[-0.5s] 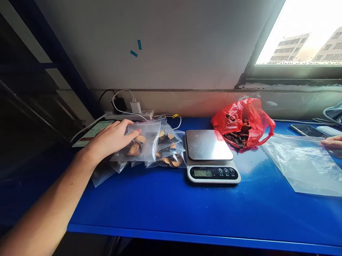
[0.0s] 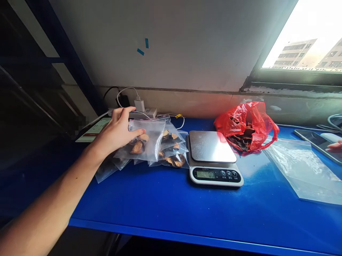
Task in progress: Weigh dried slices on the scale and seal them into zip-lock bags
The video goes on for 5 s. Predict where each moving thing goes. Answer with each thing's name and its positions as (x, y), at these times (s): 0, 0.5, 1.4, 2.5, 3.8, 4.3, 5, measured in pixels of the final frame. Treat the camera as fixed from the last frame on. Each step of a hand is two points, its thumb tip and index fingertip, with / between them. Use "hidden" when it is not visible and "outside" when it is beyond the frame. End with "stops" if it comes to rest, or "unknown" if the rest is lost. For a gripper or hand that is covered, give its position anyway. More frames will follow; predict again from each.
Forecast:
clear zip-lock bag with red seal: (142, 140) (146, 145) (179, 179) (181, 191) (178, 206) (177, 212) (176, 211)
left hand: (144, 130)/(136, 109) (151, 132)/(144, 119) (178, 162)/(186, 142) (184, 169)/(196, 157) (191, 182)/(201, 182) (194, 187)/(197, 192) (192, 186)/(200, 188)

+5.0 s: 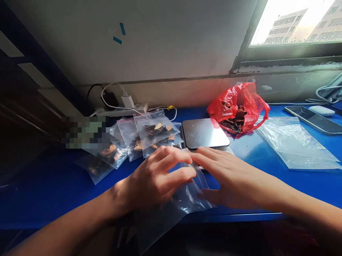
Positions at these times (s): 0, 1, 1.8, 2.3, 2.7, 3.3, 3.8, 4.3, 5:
clear zip-lock bag with red seal: (174, 199) (141, 146) (163, 152) (191, 126) (195, 126) (265, 114) (270, 98) (239, 84) (238, 125)
left hand: (186, 174)/(194, 175) (149, 141)/(141, 130) unknown
right hand: (200, 189)/(186, 166) (202, 147)/(196, 138) (205, 152)/(186, 140) (215, 137)/(220, 113) (218, 124)/(217, 114) (273, 118)/(277, 113) (279, 91)/(282, 95) (241, 63)/(246, 66) (272, 109)/(284, 86)

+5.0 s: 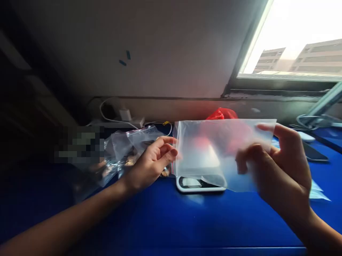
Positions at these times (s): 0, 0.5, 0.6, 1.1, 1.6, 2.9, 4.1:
clear zip-lock bag with red seal: (223, 154) (199, 212) (199, 213) (210, 202) (217, 232) (195, 195) (276, 172)
left hand: (181, 148)/(178, 141) (175, 172)/(178, 164) (173, 175)/(177, 166) (172, 168)/(169, 175) (182, 188)/(181, 195) (162, 165)/(165, 171) (132, 138)/(130, 137)
right hand: (251, 145)/(260, 126) (189, 161)/(191, 164) (191, 164)/(193, 167) (214, 154)/(216, 162) (189, 189)/(187, 191) (229, 146)/(227, 138) unknown

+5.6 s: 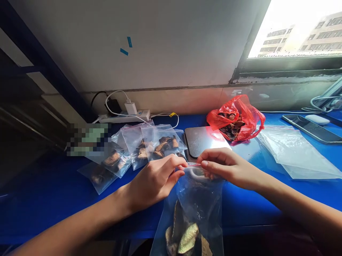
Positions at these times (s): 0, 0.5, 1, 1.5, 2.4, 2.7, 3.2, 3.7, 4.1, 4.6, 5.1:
clear zip-lock bag with red seal: (190, 217) (190, 224) (189, 223) (189, 223) (191, 225) (190, 226) (186, 224) (185, 224) (186, 224) (183, 225) (185, 211)
left hand: (181, 172)/(187, 170) (184, 174)/(186, 181) (184, 174)/(188, 180) (189, 180)/(191, 185) (189, 184)/(194, 186) (185, 179)/(196, 177) (189, 183)/(197, 183) (188, 177)/(194, 178) (187, 180)/(193, 183) (188, 183)/(195, 190) (189, 184)/(196, 189)
right hand: (197, 164)/(198, 172) (190, 184)/(192, 179) (198, 184)/(200, 180) (195, 197)/(195, 177) (197, 175)/(205, 175) (197, 175)/(205, 173) (196, 171)/(202, 172) (195, 172)/(201, 172) (202, 177)/(203, 180) (201, 196)/(192, 187) (204, 200)/(189, 161)

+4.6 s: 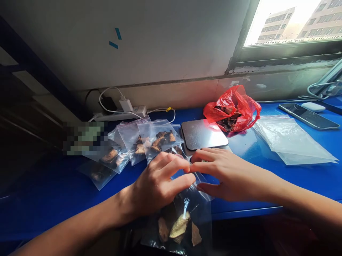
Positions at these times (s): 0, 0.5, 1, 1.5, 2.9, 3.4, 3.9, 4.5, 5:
clear zip-lock bag with red seal: (181, 213) (182, 201) (175, 180) (161, 151) (283, 106) (255, 88) (234, 102) (193, 128) (164, 134)
left hand: (184, 174)/(191, 181) (184, 175)/(192, 179) (149, 133)/(148, 133) (129, 119)/(129, 126) unknown
right hand: (198, 186)/(189, 178) (200, 190)/(185, 154) (190, 186)/(176, 159) (174, 198)/(168, 165) (292, 110)/(293, 111) (269, 79)/(269, 80) unknown

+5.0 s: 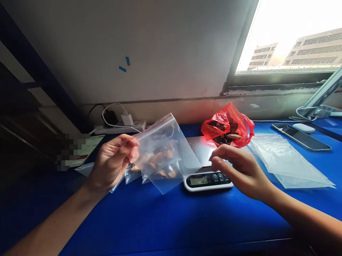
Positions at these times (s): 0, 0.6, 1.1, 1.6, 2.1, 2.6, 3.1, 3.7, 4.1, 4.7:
clear zip-lock bag with red seal: (163, 153) (187, 217) (181, 217) (192, 219) (190, 224) (190, 216) (182, 207) (187, 205) (189, 211) (191, 208)
left hand: (138, 141)/(136, 148) (168, 175)/(164, 179) (165, 173)/(162, 178) (157, 179)/(156, 188) (161, 184)/(157, 195) (162, 172)/(162, 179) (161, 167)/(161, 172) (164, 168)/(162, 173) (165, 171)/(165, 177) (166, 172)/(166, 177)
right hand: (212, 159)/(214, 168) (201, 170)/(205, 179) (212, 178)/(210, 182) (215, 178)/(215, 183) (208, 182)/(210, 189) (213, 176)/(214, 181) (206, 172)/(206, 177) (205, 166)/(204, 171) (202, 172)/(201, 176) (203, 172)/(202, 175)

